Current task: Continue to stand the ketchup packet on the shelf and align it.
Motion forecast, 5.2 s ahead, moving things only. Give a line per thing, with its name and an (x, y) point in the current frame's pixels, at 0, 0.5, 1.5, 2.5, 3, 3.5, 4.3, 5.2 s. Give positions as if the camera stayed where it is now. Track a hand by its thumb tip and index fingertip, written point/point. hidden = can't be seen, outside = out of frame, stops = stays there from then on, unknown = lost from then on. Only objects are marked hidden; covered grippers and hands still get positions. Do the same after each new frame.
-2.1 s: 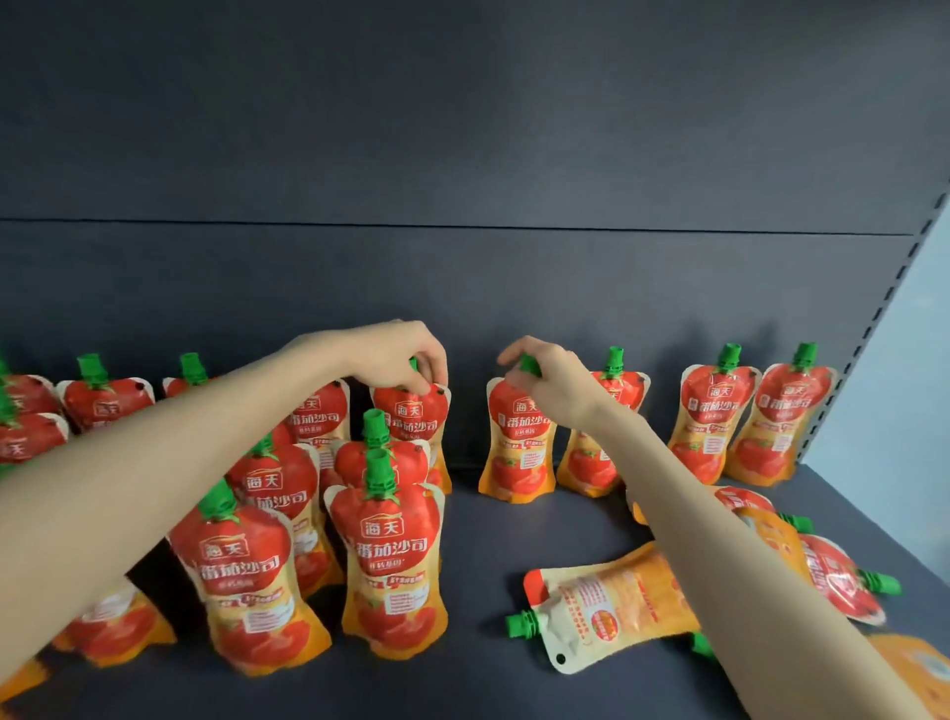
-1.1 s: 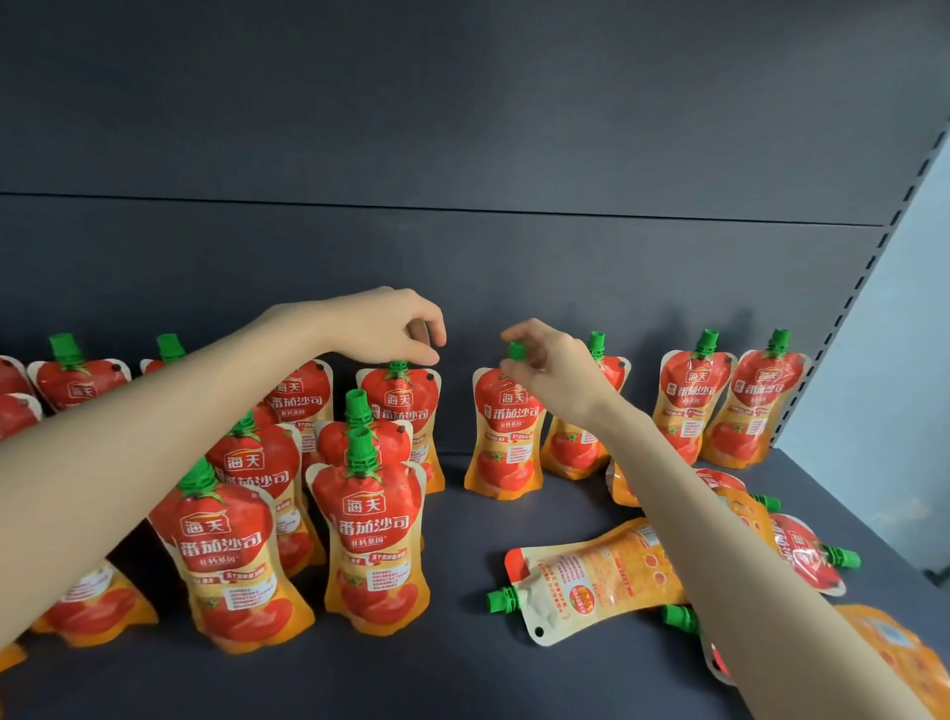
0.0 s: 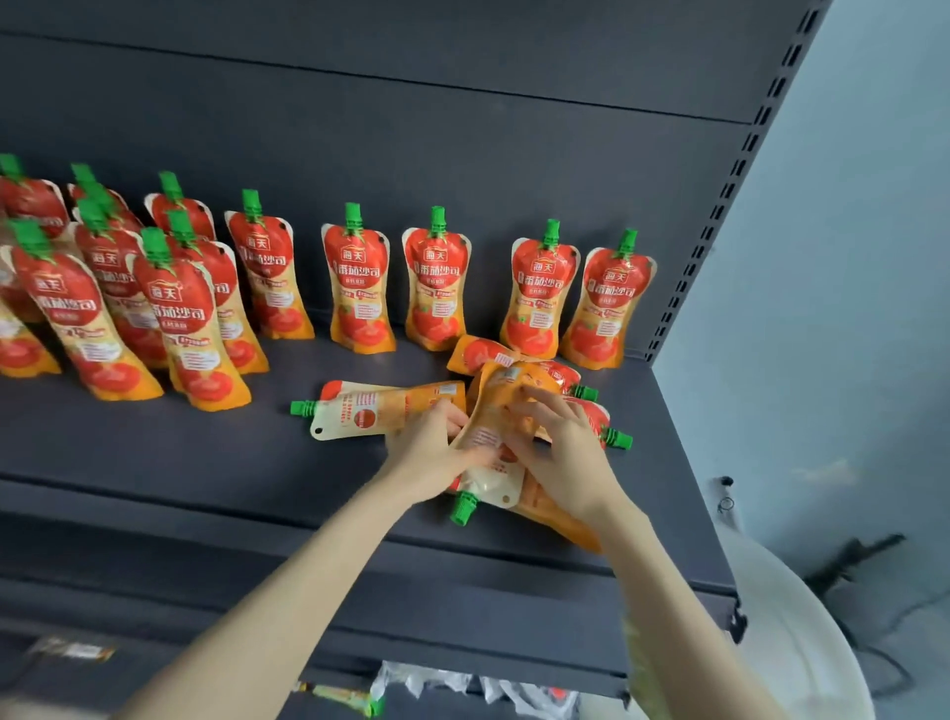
red ketchup pouch with green cap: (502, 430) (467, 414) (386, 335) (402, 328) (411, 318) (405, 317) stops
red ketchup pouch with green cap: (386, 410) (331, 396) (363, 392) (336, 328) (332, 327) (336, 326) (335, 322) (325, 316)
left hand: (503, 445)/(473, 424) (440, 384)/(445, 377) (327, 354)/(341, 359) (336, 337)/(320, 307) (327, 347)/(315, 319) (332, 357)/(318, 325) (329, 359)/(316, 323) (464, 389)/(462, 369)
right hand: (504, 425)/(501, 403) (456, 446)/(456, 372) (397, 335)/(399, 366) (384, 341)/(411, 305) (401, 338)/(426, 314) (398, 341)/(421, 313) (394, 343)/(414, 310) (546, 378)/(556, 367)

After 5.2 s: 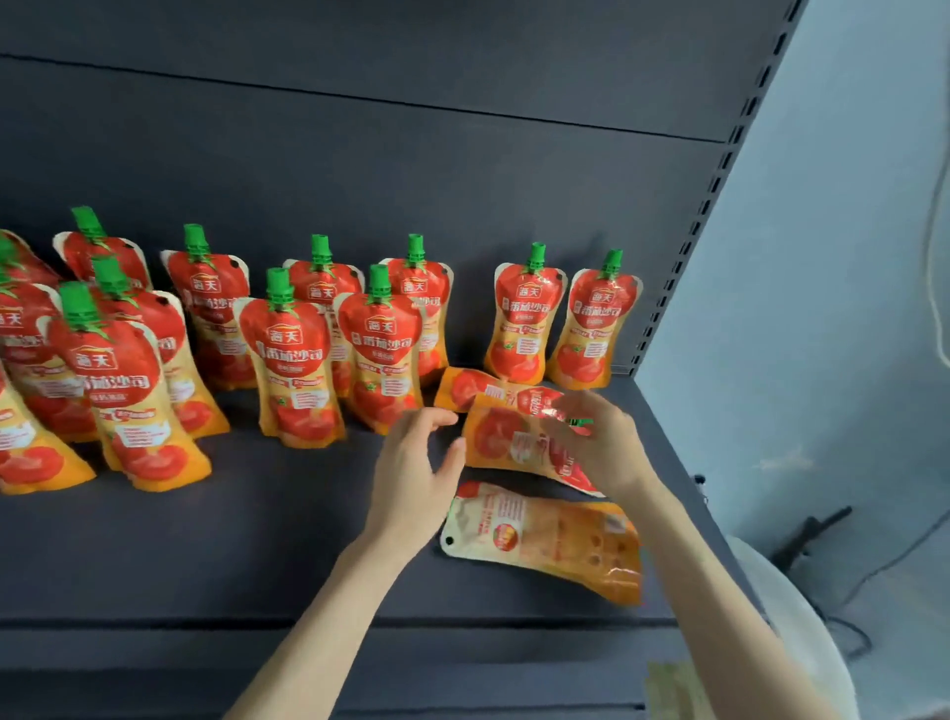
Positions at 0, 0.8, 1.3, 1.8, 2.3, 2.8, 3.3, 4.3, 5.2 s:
red ketchup pouch with green cap: (502, 395) (526, 403) (528, 415) (537, 404) (530, 371) (528, 374) (517, 370) (534, 326) (534, 326)
red ketchup pouch with green cap: (527, 445) (562, 465) (565, 470) (601, 451) (620, 382) (609, 386) (611, 388) (612, 397) (609, 401)
red ketchup pouch with green cap: (543, 537) (543, 537) (543, 537) (543, 537) (543, 537) (543, 537) (543, 537) (508, 447) (513, 431)
left hand: (462, 436)/(458, 413) (551, 414)/(537, 409) (541, 413)/(525, 399) (552, 398)/(530, 390) (520, 361)/(506, 355) (528, 393)/(516, 355) (516, 405)/(482, 361) (510, 418)/(513, 355) (541, 448)/(527, 401)
right hand: (545, 413)/(552, 398) (586, 448)/(596, 434) (588, 462)/(606, 444) (619, 432)/(642, 398) (599, 347)/(621, 319) (589, 413)/(603, 386) (592, 420)/(602, 398) (593, 432)/(599, 407) (591, 430)/(599, 405)

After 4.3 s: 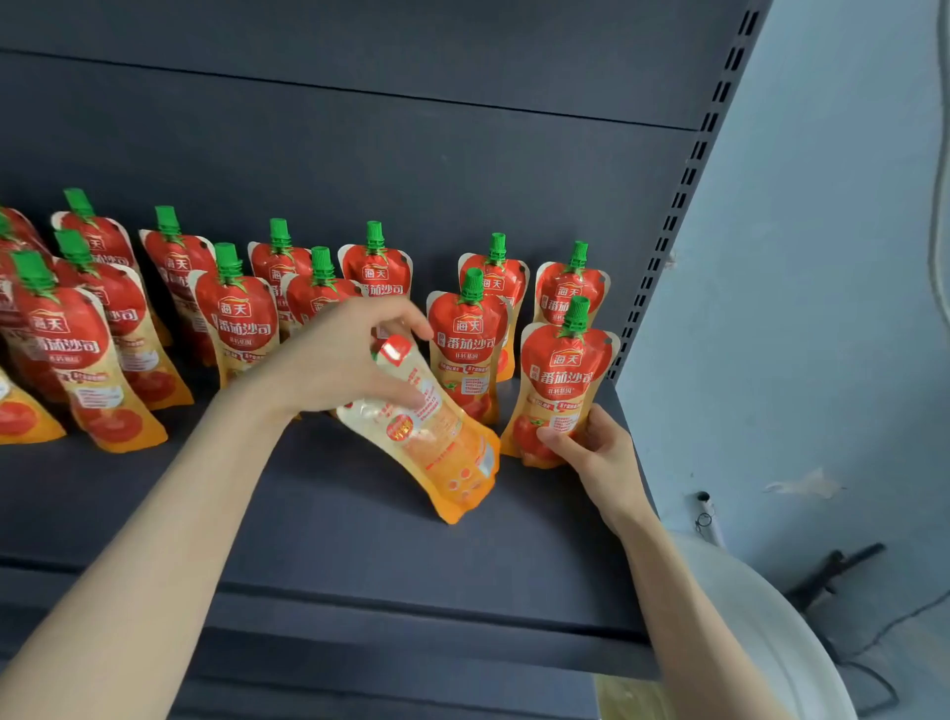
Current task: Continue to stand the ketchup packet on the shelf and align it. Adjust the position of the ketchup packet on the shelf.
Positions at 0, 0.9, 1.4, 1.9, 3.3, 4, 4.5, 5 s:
red ketchup pouch with green cap: (420, 430) (445, 419) (449, 413) (444, 395) stops
left hand: (429, 403)/(438, 339) (473, 438)/(466, 390) (479, 459)/(460, 389) (475, 434)/(427, 385) (464, 437)/(435, 398) (436, 458)/(400, 416) (154, 608)/(154, 573) outside
right hand: (540, 428)/(551, 403) (538, 426)/(553, 401) (541, 426)/(554, 401) (534, 432)/(562, 403) (541, 428)/(569, 398) (554, 455)/(578, 419) (326, 590)/(339, 546) outside

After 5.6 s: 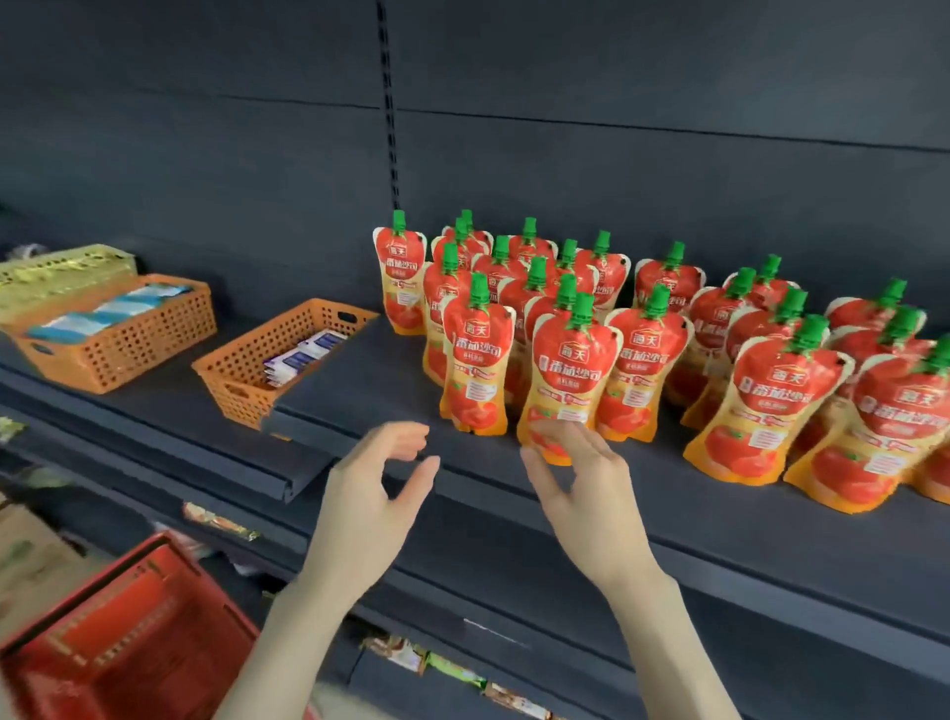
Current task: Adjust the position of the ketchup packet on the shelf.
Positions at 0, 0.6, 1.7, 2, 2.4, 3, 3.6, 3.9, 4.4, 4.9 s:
red ketchup pouch with green cap: (477, 364) (474, 359) (634, 408) (632, 404) (624, 409) stops
red ketchup pouch with green cap: (568, 383) (563, 384) (732, 431) (730, 427) (701, 436) stops
red ketchup pouch with green cap: hidden (565, 280) (565, 280) (565, 280) (565, 280) (565, 280) (565, 280) (565, 280) (541, 271) (508, 252)
left hand: (434, 464)/(432, 431) (488, 365)/(478, 326) (645, 428)/(634, 384) (639, 430)/(624, 378) (594, 438)/(590, 401) (468, 251)/(472, 239) (471, 212)/(474, 203) (472, 213)/(477, 206) (467, 230)/(477, 225) (465, 231)/(473, 229)
right hand: (525, 450)/(524, 424) (550, 387)/(609, 372) (714, 443)/(737, 425) (722, 453)/(756, 431) (703, 471)/(711, 447) (533, 256)/(533, 245) (489, 207)/(500, 211) (508, 220)/(518, 223) (533, 250)/(528, 248) (510, 234)/(508, 238)

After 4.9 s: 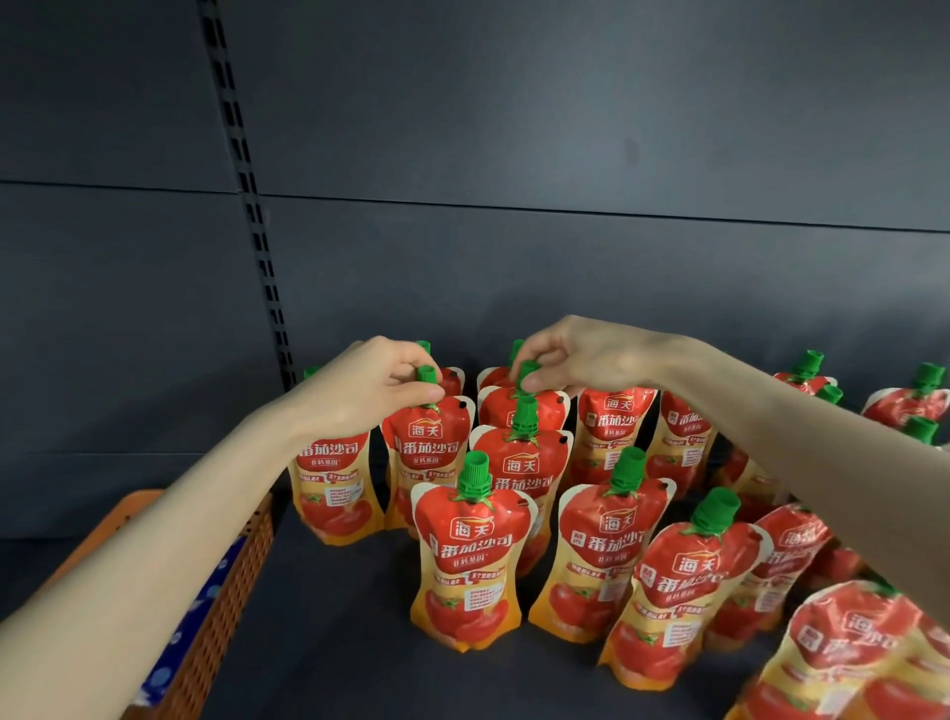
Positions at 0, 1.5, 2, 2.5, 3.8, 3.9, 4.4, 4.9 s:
red ketchup pouch with green cap: (427, 448) (419, 452) (428, 414) stops
red ketchup pouch with green cap: (332, 475) (332, 475) (332, 475) (318, 469) (406, 492) (406, 494) (403, 496) (421, 493)
red ketchup pouch with green cap: (522, 471) (522, 471) (522, 471) (525, 475) (534, 482) (535, 483) (534, 485) (532, 493)
left hand: (445, 387)/(451, 377) (436, 383)/(442, 373) (363, 359)/(356, 321) (309, 399)/(309, 377) (423, 427)/(431, 403) (423, 429)/(433, 401) (420, 428)/(431, 400) (413, 422)/(409, 388)
right hand: (520, 382)/(507, 382) (518, 384)/(505, 384) (520, 377)/(512, 364) (504, 426)/(495, 424) (517, 421)/(506, 423) (518, 422)/(507, 424) (517, 422)/(505, 426) (537, 411)/(527, 398)

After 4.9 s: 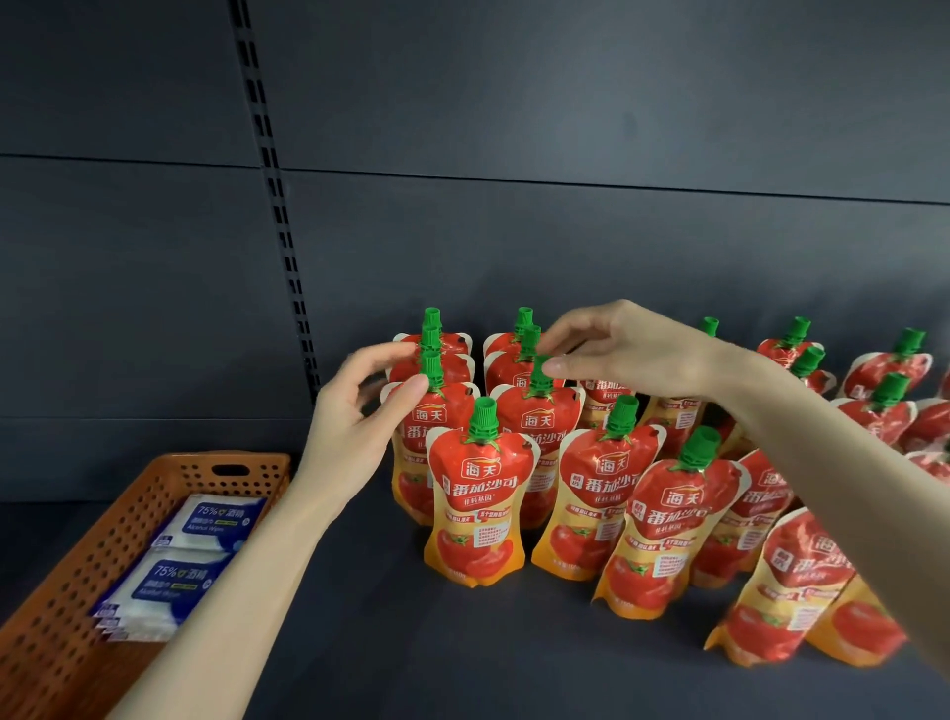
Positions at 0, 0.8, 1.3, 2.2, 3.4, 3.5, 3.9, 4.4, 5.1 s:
red ketchup pouch with green cap: (478, 505) (436, 528) (425, 514) (425, 497) (431, 494) stops
red ketchup pouch with green cap: (597, 502) (550, 523) (523, 526) (540, 491) (543, 493) (543, 493) (544, 494) stops
left hand: (429, 374)/(425, 345) (451, 452)/(458, 421) (445, 547)/(421, 491) (435, 553)/(412, 516) (440, 548)/(414, 508) (438, 549)/(412, 507) (444, 554)/(399, 498) (425, 622)/(416, 581) (849, 698)/(840, 668)
right hand: (541, 364)/(531, 354) (545, 436)/(530, 419) (499, 482)/(550, 398) (513, 547)/(561, 493) (515, 547)/(563, 487) (515, 547)/(561, 487) (513, 550)/(574, 482) (542, 600)/(573, 536) outside

